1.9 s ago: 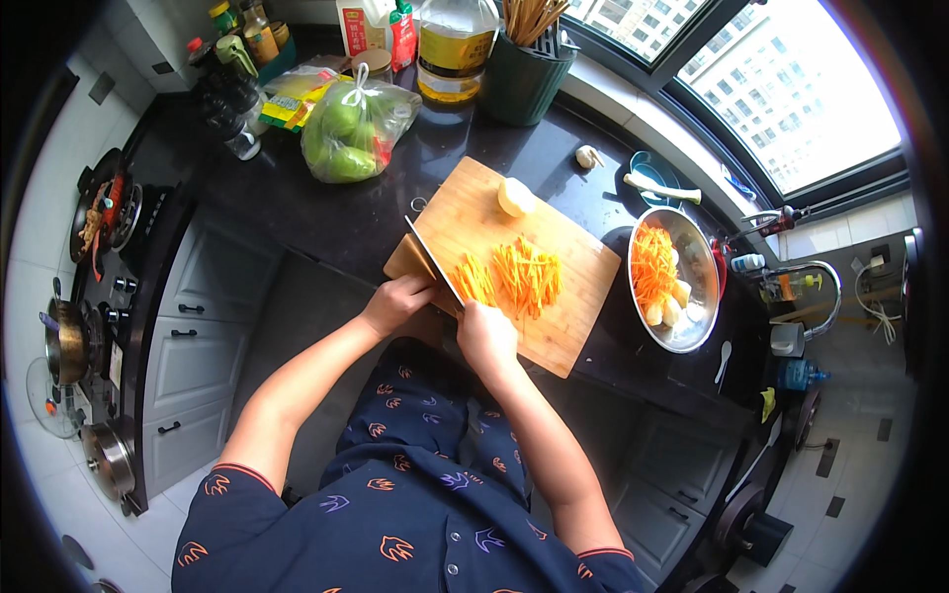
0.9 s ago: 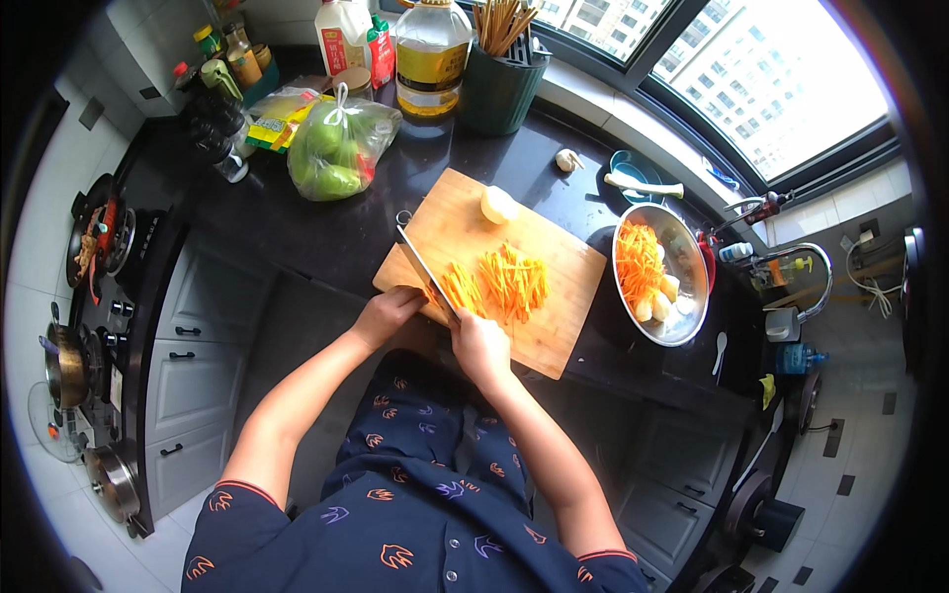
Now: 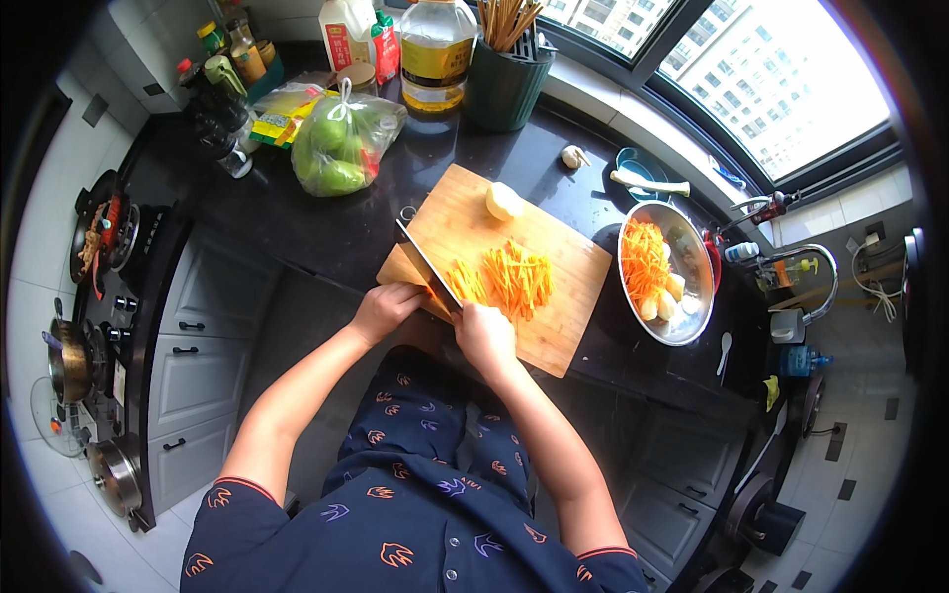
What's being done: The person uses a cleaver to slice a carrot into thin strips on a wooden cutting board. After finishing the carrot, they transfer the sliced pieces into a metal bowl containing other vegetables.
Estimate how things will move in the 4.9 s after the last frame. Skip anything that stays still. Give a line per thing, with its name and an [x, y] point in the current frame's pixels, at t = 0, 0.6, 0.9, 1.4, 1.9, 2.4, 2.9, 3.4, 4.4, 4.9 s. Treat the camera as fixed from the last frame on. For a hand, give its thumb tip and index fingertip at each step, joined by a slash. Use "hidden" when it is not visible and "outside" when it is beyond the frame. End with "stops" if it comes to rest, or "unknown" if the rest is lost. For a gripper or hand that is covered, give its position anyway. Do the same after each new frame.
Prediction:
steel cleaver with wooden handle: [429, 268] [421, 269] [444, 262] [488, 268] [501, 317] [510, 327] [502, 329] [500, 328] [501, 341] [582, 294]
left hand: [414, 301]/[423, 296] [415, 302]/[423, 297] [418, 302]/[428, 294] [400, 235]/[403, 229] [455, 308]/[463, 306] [489, 311]/[494, 311] [491, 294]/[503, 291] [454, 291]/[463, 288] [464, 266]/[476, 254] [447, 317]/[439, 271]
right hand: [457, 313]/[464, 320] [454, 314]/[461, 321] [460, 308]/[470, 308] [513, 316]/[518, 306] [539, 341]/[533, 325] [543, 347]/[538, 329] [541, 353]/[536, 333] [549, 357]/[544, 338] [552, 369]/[548, 352] [587, 342]/[585, 344]

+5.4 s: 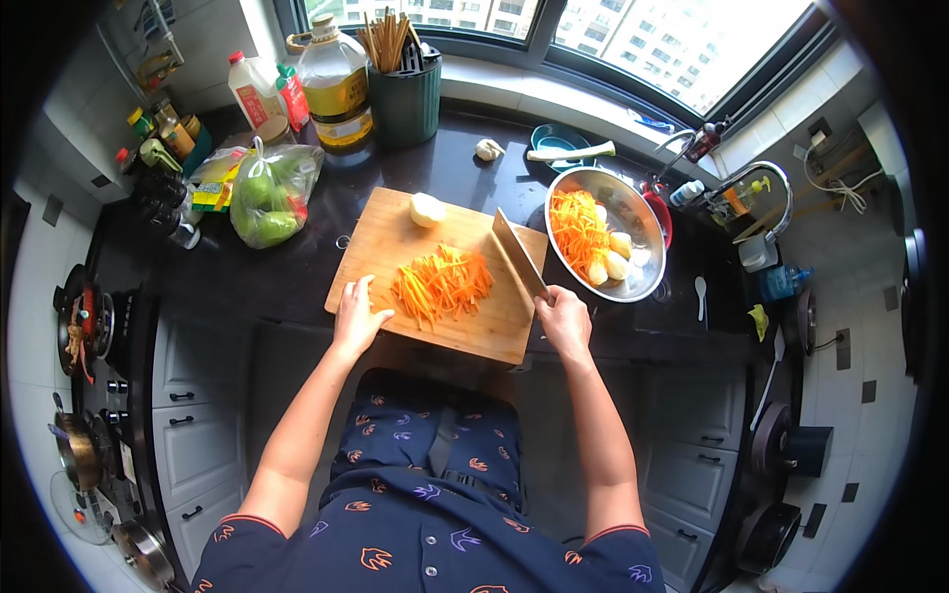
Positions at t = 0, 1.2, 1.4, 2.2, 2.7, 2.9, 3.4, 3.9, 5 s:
steel cleaver with wooden handle: [520, 258] [537, 278] [531, 280] [467, 307] [535, 280] [616, 257] [631, 237] [636, 244] [643, 248]
pile of julienned carrot: [442, 285] [442, 285] [442, 285] [453, 274] [540, 231] [631, 201] [595, 234] [580, 228] [580, 228]
left hand: [390, 313]/[375, 278] [388, 324]/[366, 297] [415, 317]/[390, 285] [458, 297]/[429, 265] [530, 259]/[514, 217] [611, 227]/[602, 193] [585, 210]/[597, 198] [644, 215]/[645, 206] [618, 217]/[616, 212]
right hand: [537, 297]/[540, 300] [546, 311]/[547, 320] [542, 310]/[544, 318] [479, 326]/[480, 335] [541, 297]/[540, 306] [616, 272]/[613, 278] [629, 272]/[629, 271] [630, 281]/[628, 279] [636, 293]/[633, 287]

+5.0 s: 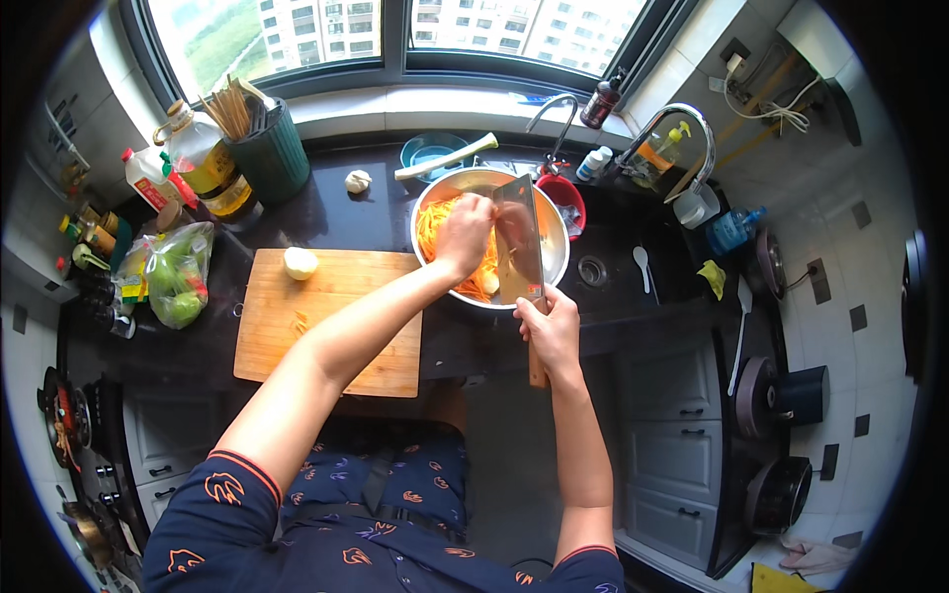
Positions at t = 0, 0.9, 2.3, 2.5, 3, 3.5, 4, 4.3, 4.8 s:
steel cleaver with wooden handle: [519, 246] [533, 252] [399, 330] [396, 338] [393, 354] [397, 367] [370, 358] [349, 364] [363, 359]
small bunch of carrot strips: [300, 322] [300, 322] [300, 322] [300, 322] [309, 332] [321, 337] [321, 337] [315, 340] [339, 329]
left hand: [492, 218]/[490, 213] [432, 235]/[434, 221] [343, 381]/[340, 374] [343, 381]/[337, 375] [301, 311]/[298, 302] [299, 337]/[295, 323] [312, 352]/[297, 324] [321, 352]/[313, 328] [341, 335]/[343, 305]
right hand: [520, 300]/[518, 293] [532, 313]/[532, 306] [417, 379]/[419, 376] [415, 387]/[416, 383] [413, 401]/[414, 399] [415, 411]/[416, 409] [384, 403]/[386, 401] [366, 408]/[367, 405] [381, 403]/[383, 399]

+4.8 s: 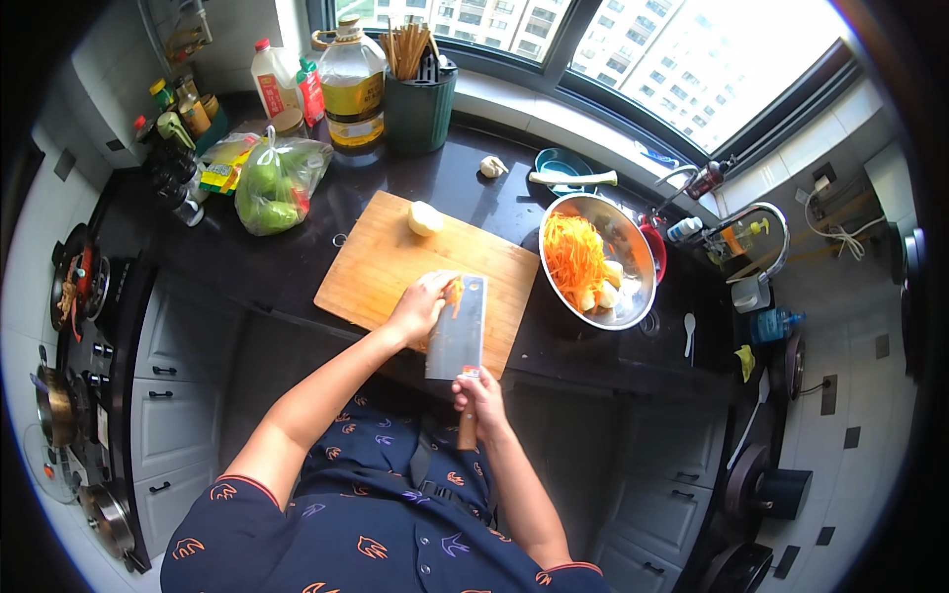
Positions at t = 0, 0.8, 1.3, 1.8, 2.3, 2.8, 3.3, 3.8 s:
steel cleaver with wooden handle: [457, 329] [624, 277] [621, 284] [633, 285] [634, 290] [638, 299] [643, 306] [581, 329]
left hand: [442, 300]/[455, 273] [469, 287]/[476, 262] [623, 243]/[625, 228] [623, 243]/[623, 235] [594, 223]/[601, 212] [590, 264]/[595, 257] [615, 269]/[620, 264] [451, 223]/[450, 198]
right hand: [461, 375]/[463, 372] [625, 321]/[628, 317] [615, 331]/[613, 326] [625, 330]/[622, 329] [626, 340]/[623, 338] [626, 348]/[623, 348] [630, 353]/[626, 352] [572, 377]/[571, 376]

